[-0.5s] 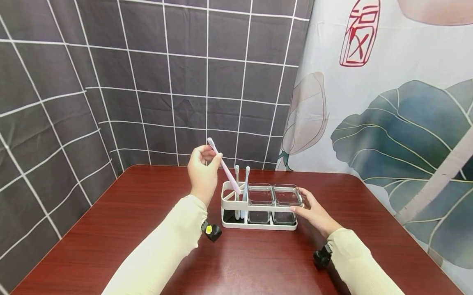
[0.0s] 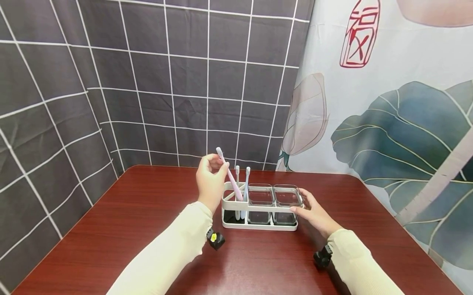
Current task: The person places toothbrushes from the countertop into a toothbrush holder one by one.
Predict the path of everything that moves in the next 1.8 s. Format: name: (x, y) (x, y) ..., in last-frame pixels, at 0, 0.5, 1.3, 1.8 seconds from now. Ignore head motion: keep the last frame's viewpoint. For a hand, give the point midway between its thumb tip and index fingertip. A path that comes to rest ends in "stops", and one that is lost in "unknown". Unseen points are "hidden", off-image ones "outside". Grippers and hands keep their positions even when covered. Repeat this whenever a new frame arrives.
pink toothbrush: (231, 179) (235, 187) (238, 197) (237, 197)
left hand: (227, 161) (233, 172) (237, 184) (238, 186)

